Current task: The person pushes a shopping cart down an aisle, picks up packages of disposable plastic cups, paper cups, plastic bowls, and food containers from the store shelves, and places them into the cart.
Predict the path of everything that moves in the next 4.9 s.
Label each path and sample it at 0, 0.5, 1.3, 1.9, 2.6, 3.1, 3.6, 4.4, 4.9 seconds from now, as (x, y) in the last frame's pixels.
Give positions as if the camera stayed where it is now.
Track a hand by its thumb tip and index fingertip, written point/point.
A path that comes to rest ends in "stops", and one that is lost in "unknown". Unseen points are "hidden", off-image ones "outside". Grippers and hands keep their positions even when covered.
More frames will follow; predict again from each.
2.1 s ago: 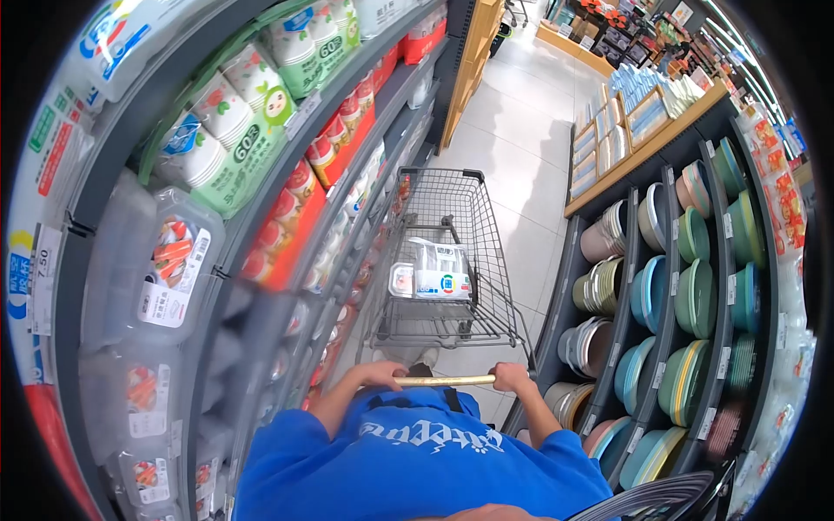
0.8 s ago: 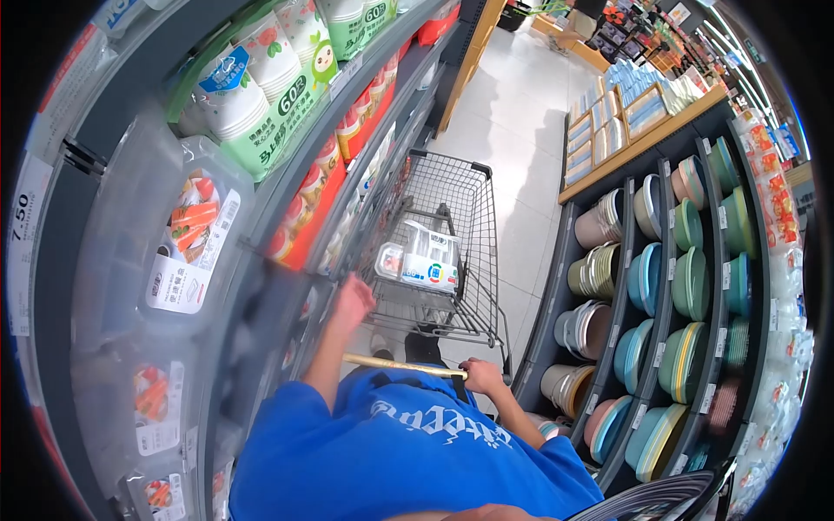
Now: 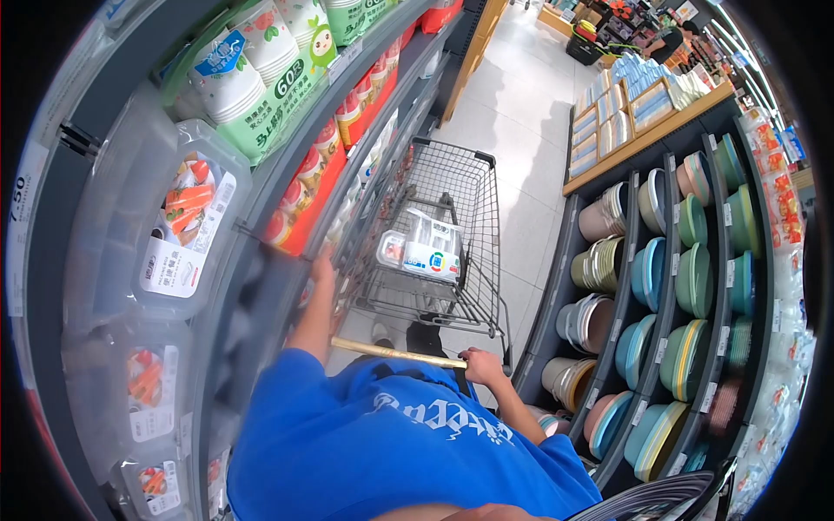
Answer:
wire shopping cart: (437, 242) (437, 242) (444, 241) (425, 365) stops
pack of colored paper cups: (341, 221) (340, 222) (386, 242) (429, 296) (474, 244) (475, 259) (471, 268) (450, 292) (417, 234)
left hand: (328, 240)/(330, 248) (333, 247)/(319, 252) (349, 232)/(361, 240) (330, 223)/(357, 225) (357, 306)/(363, 261) (380, 295)/(376, 257) (369, 282)/(370, 264) (430, 331)/(455, 320) (370, 282)/(369, 248)
right hand: (462, 368)/(463, 360) (460, 369)/(463, 361) (461, 373)/(460, 359) (513, 315)/(508, 274) (565, 294)/(541, 275) (556, 299)/(532, 282) (555, 301)/(531, 286) (523, 317)/(510, 299) (468, 359)/(452, 344)

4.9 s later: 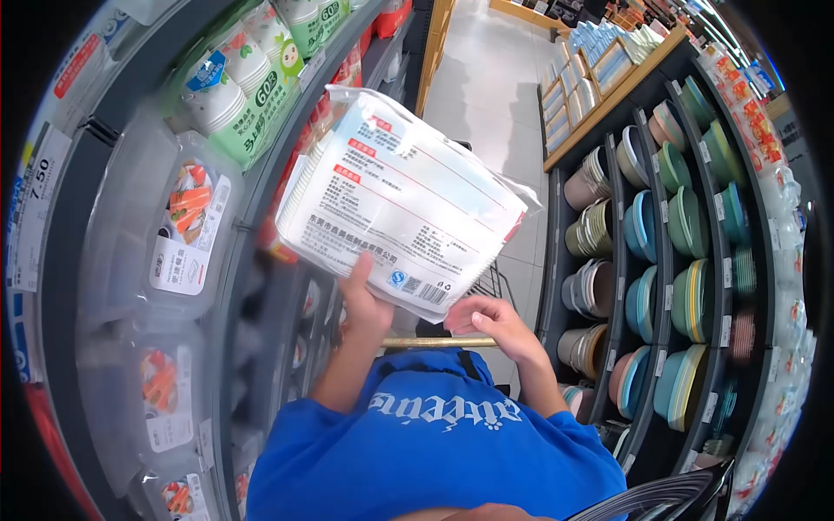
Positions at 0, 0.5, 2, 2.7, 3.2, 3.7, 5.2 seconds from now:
wire shopping cart: (480, 289) (480, 289) (480, 289) (480, 289) (480, 289) (480, 289) (426, 223)
pack of colored paper cups: (401, 206) (437, 222) (449, 230) (456, 229) (455, 226) (452, 223) (420, 204)
left hand: (365, 255)/(360, 229) (379, 267)/(394, 242) unknown
right hand: (471, 314)/(455, 307) (490, 292)/(495, 263) (520, 298)/(512, 262) (526, 296)/(519, 263) (525, 296)/(517, 261) (523, 290)/(515, 258) (466, 206)/(487, 198)

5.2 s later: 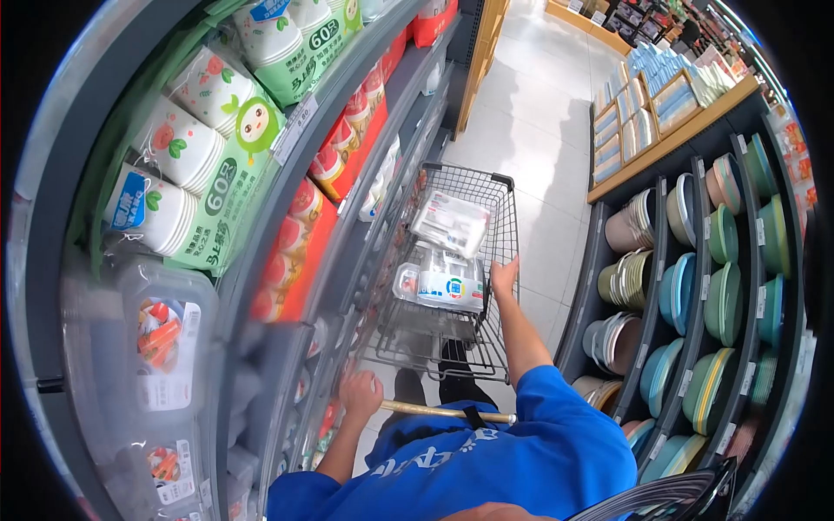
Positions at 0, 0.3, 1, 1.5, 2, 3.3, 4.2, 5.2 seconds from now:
wire shopping cart: (446, 284) (451, 280) (457, 307) (448, 370) (431, 400) (383, 446) (438, 370) (488, 275)
left hand: (376, 380)/(372, 379) (384, 375)/(378, 371) (400, 379)/(391, 371) (377, 412)/(380, 413) (369, 441)/(369, 436) (315, 493)/(315, 488) (346, 427)/(346, 423) (413, 355)/(398, 353)
right hand: (494, 263)/(519, 254) (513, 315)/(528, 299) (493, 409)/(496, 407) (480, 455)/(485, 449) (455, 479)/(466, 471) (432, 514)/(436, 514) (461, 459)/(472, 454) (539, 382)/(541, 376)

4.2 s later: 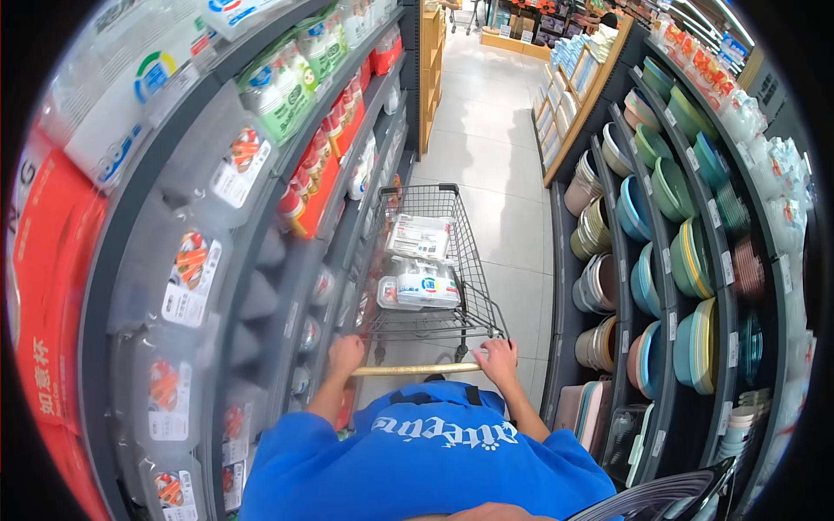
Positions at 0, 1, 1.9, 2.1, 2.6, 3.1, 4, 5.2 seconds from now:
wire shopping cart: (433, 271) (463, 178) (444, 101) (447, 91) (459, 79) (461, 85) (453, 96) (482, 22)
pack of clear plastic cups: (392, 98) (392, 98) (392, 98) (392, 98) (392, 98) (392, 98) (396, 91) (469, 73)
left hand: (359, 343)/(358, 344) (409, 263)/(397, 267) (417, 179)/(411, 183) (416, 162)/(412, 166) (421, 132)/(415, 140) (416, 135)/(414, 140) (399, 80)/(389, 88) (437, 44)/(441, 47)
right hand: (476, 353)/(485, 348) (523, 269)/(523, 267) (517, 186)/(518, 187) (514, 171)/(515, 173) (512, 157)/(513, 161) (513, 159)/(512, 162) (521, 153)/(518, 155) (524, 65)/(511, 71)

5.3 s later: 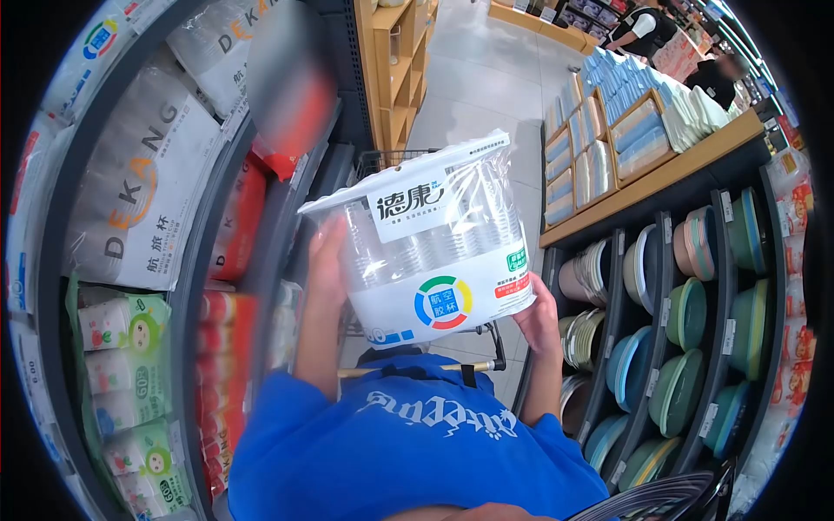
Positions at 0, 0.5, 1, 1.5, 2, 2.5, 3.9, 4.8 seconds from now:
pack of clear plastic cups: (424, 245) (435, 241) (462, 221) (462, 217) (463, 208) (457, 209) (429, 223) (430, 247)
left hand: (340, 218)/(354, 208) (347, 257)/(363, 239) (398, 295)/(391, 259) (403, 294)/(393, 252) (399, 272)/(385, 242) (409, 269)/(392, 244) (386, 281)/(386, 236) (361, 288)/(372, 250)
right hand: (541, 302)/(516, 271) (528, 283)/(509, 267) (543, 287)/(527, 269) (543, 285)/(527, 264) (526, 292)/(529, 257) (501, 322)/(506, 269) (500, 302)/(514, 274) (533, 298)/(510, 268)

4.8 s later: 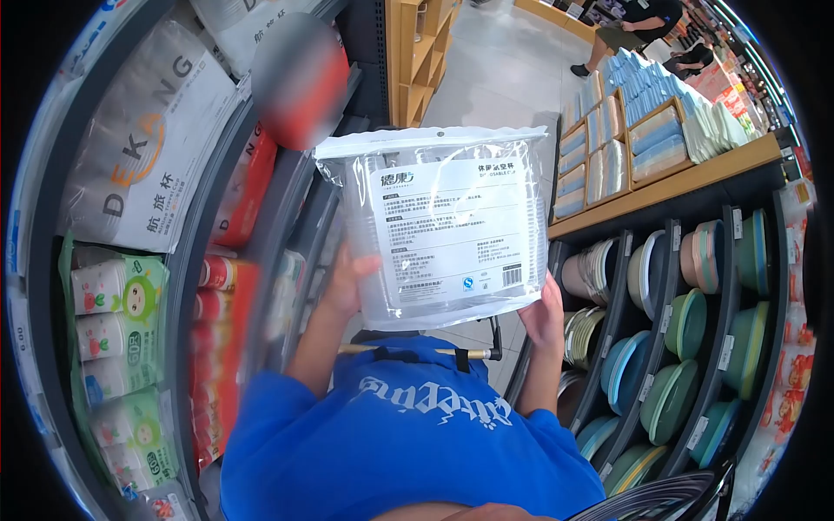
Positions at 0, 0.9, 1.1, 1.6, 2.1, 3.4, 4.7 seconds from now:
wire shopping cart: (430, 335) (412, 233) (408, 227) (414, 228) (433, 241) (381, 357) (374, 441)
pack of clear plastic cups: (443, 227) (437, 270) (424, 232) (410, 183) stops
left hand: (375, 261)/(387, 222) (358, 326)/(349, 322) (352, 326)/(347, 328) (356, 328)/(353, 329) (372, 328)/(359, 311) (343, 425)/(334, 406) (347, 487)/(343, 478)
right hand: (548, 287)/(526, 255) (467, 270)/(460, 271) (452, 233)/(447, 234) (447, 299)/(450, 290) (469, 321)/(476, 313) (409, 449)/(417, 443) (398, 507)/(408, 502)

